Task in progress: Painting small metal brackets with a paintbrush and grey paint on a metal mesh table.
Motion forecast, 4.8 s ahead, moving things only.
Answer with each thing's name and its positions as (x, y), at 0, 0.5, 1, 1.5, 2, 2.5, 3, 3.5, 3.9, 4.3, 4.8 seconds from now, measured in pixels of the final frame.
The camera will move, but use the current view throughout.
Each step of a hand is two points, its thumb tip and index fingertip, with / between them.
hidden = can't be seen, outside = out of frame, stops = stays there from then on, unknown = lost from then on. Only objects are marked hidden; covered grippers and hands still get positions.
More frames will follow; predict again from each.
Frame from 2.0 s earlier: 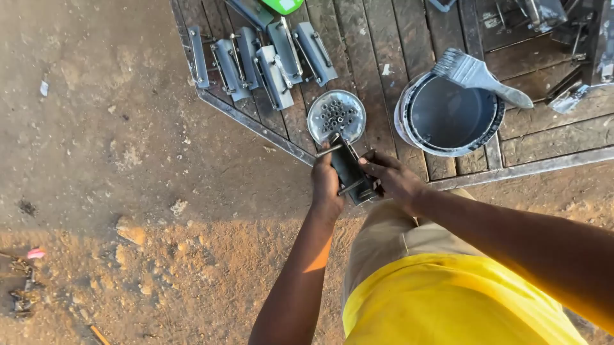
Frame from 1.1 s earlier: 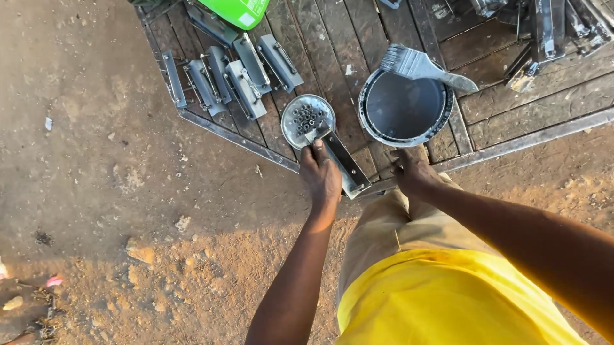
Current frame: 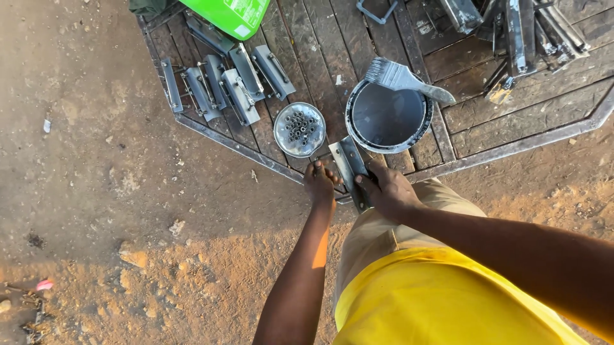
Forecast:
metal angle bracket with holes: (352, 172) (358, 175) (374, 164) (339, 135) (340, 139) (348, 140) (345, 134) (354, 139) (353, 136) (351, 123) (354, 125)
grey paintbrush: (407, 80) (407, 80) (407, 80) (413, 77) (402, 104) (392, 99) (396, 107) (391, 106) (415, 122) (419, 84) (412, 65)
left hand: (318, 162)/(328, 162) (334, 147)/(337, 134) (341, 167)/(340, 171) (324, 165)/(327, 160) (328, 167)/(332, 165) (334, 170)/(337, 171) (331, 162)/(333, 161) (335, 164)/(334, 163) (325, 159)/(326, 158) (329, 149)/(332, 150) (336, 152)/(337, 155)
right hand: (357, 180)/(366, 176) (361, 179)/(367, 179) (443, 75)/(459, 68) (431, 81)/(437, 72) (402, 107)/(404, 95) (395, 104)/(393, 92) (395, 111)/(396, 100) (388, 118)/(389, 116) (407, 126)/(411, 122) (437, 60)/(439, 77) (424, 39)/(420, 58)

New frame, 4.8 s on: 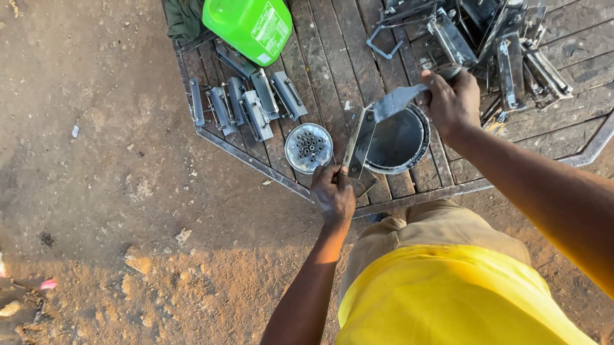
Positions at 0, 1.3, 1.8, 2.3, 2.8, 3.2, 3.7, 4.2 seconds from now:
grey paintbrush: (413, 93) (381, 107) (387, 96) (395, 95) (381, 149) (392, 136) (387, 124) (376, 182)
right hand: (423, 71)/(419, 87) (380, 104)/(384, 104) (388, 87)/(390, 83) (399, 87)/(401, 83) (385, 144)/(393, 145) (389, 130)/(403, 130) (385, 123)/(390, 120) (378, 187)/(380, 179)

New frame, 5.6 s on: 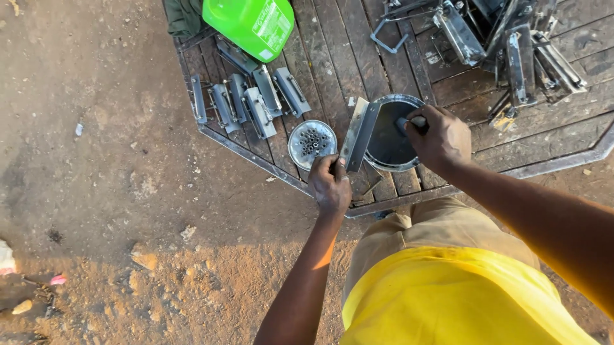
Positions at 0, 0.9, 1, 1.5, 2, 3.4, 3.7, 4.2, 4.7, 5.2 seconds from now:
metal angle bracket with holes: (360, 135) (361, 136) (360, 137) (363, 141) (361, 143) (353, 153) (351, 147) (352, 143) (355, 143) (362, 137)
grey paintbrush: (410, 125) (408, 128) (410, 128) (406, 132) (407, 131) (389, 133) (422, 116) (424, 113) (422, 108) (450, 101)
left hand: (339, 160)/(339, 159) (336, 158)/(339, 159) (334, 158)/(338, 159) (333, 158)/(339, 163) (330, 161)/(337, 166) (331, 151)/(334, 155) (321, 149)/(326, 153) (322, 146)/(325, 150) (326, 145)/(329, 150) (330, 141)/(334, 148)
right hand: (409, 127)/(412, 117) (408, 130)/(408, 121) (409, 130)/(411, 120) (409, 136)/(408, 126) (406, 137)/(406, 128) (408, 112)/(403, 118) (445, 100)/(442, 103) (447, 101)/(447, 100) (446, 93)/(442, 99) (471, 90)/(466, 94)

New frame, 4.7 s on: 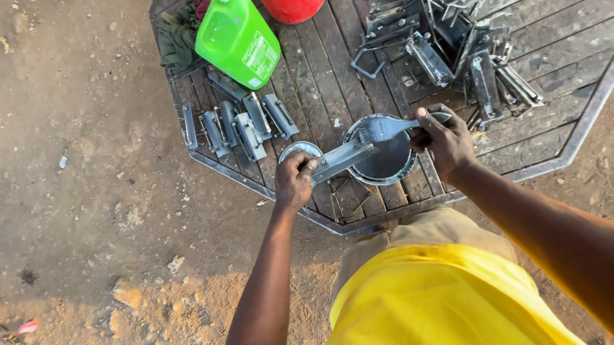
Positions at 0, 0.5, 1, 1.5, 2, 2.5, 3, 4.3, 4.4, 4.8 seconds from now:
metal angle bracket with holes: (342, 160) (348, 154) (347, 157) (350, 158) (342, 155) (346, 152) (347, 148) (346, 138) (345, 140) (356, 134)
grey paintbrush: (401, 126) (425, 118) (416, 119) (401, 135) (412, 128) (422, 111) (388, 128) (426, 95) (408, 110) (371, 139)
left hand: (315, 163)/(317, 168) (318, 160)/(323, 166) (317, 160)/(322, 166) (319, 160)/(322, 168) (306, 148)/(313, 155) (314, 149)/(318, 155) (323, 147)/(327, 152) (312, 141)/(319, 146) (316, 144)/(320, 147) (321, 139)/(326, 140)
right hand: (421, 111)/(418, 117) (443, 108)/(438, 112) (443, 103)/(433, 111) (418, 122)/(416, 125) (431, 117)/(428, 116) (442, 92)/(436, 99) (403, 109)/(398, 118) (445, 77)/(435, 86) (429, 88)/(420, 104) (385, 113)/(382, 133)

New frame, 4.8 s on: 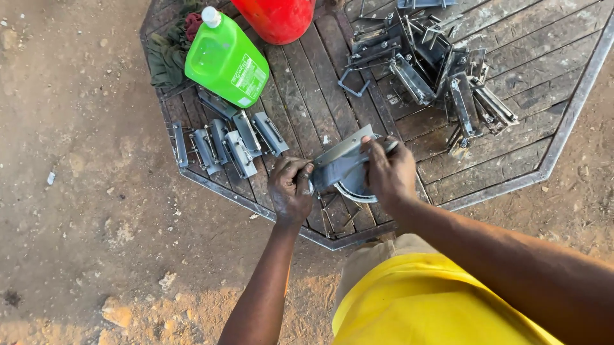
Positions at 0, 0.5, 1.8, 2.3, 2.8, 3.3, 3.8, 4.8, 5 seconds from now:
grey paintbrush: (355, 161) (370, 154) (387, 136) (349, 186) (369, 148) (375, 146) (377, 149) (372, 161) (370, 149)
left hand: (307, 161)/(312, 162) (302, 166)/(309, 169) (318, 174)/(320, 179) (322, 181)/(322, 183) stops
right hand: (367, 136)/(365, 155) (377, 133)/(379, 146) (392, 121)/(395, 128) (350, 176)/(355, 181) (368, 147)/(374, 150) (377, 142)/(381, 140) (382, 147)/(389, 147) (375, 168)/(380, 164) (374, 163)/(380, 159)

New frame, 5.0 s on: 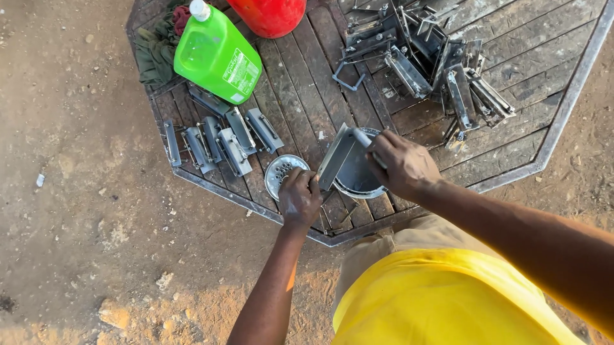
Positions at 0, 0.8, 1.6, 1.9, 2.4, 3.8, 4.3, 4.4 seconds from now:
metal angle bracket with holes: (336, 157) (338, 157) (330, 164) (315, 169) (315, 161) (304, 162) (315, 161) (323, 163)
grey paintbrush: (367, 144) (340, 210) (387, 121) (388, 121) (385, 132) (365, 163) (361, 189) (366, 181)
left hand: (315, 177)/(316, 178) (319, 178)/(319, 181) (307, 179)/(310, 182) (297, 183)/(302, 186) (300, 162)/(302, 161) (300, 178)/(302, 182) (303, 183)/(302, 191) (306, 187)/(305, 195)
right hand: (372, 158)/(378, 154) (339, 221)/(343, 217) (395, 112)/(397, 118) (394, 111)/(399, 116) (386, 121)/(392, 124) (366, 170)/(370, 168) (359, 199)/(365, 194) (365, 189)/(368, 181)

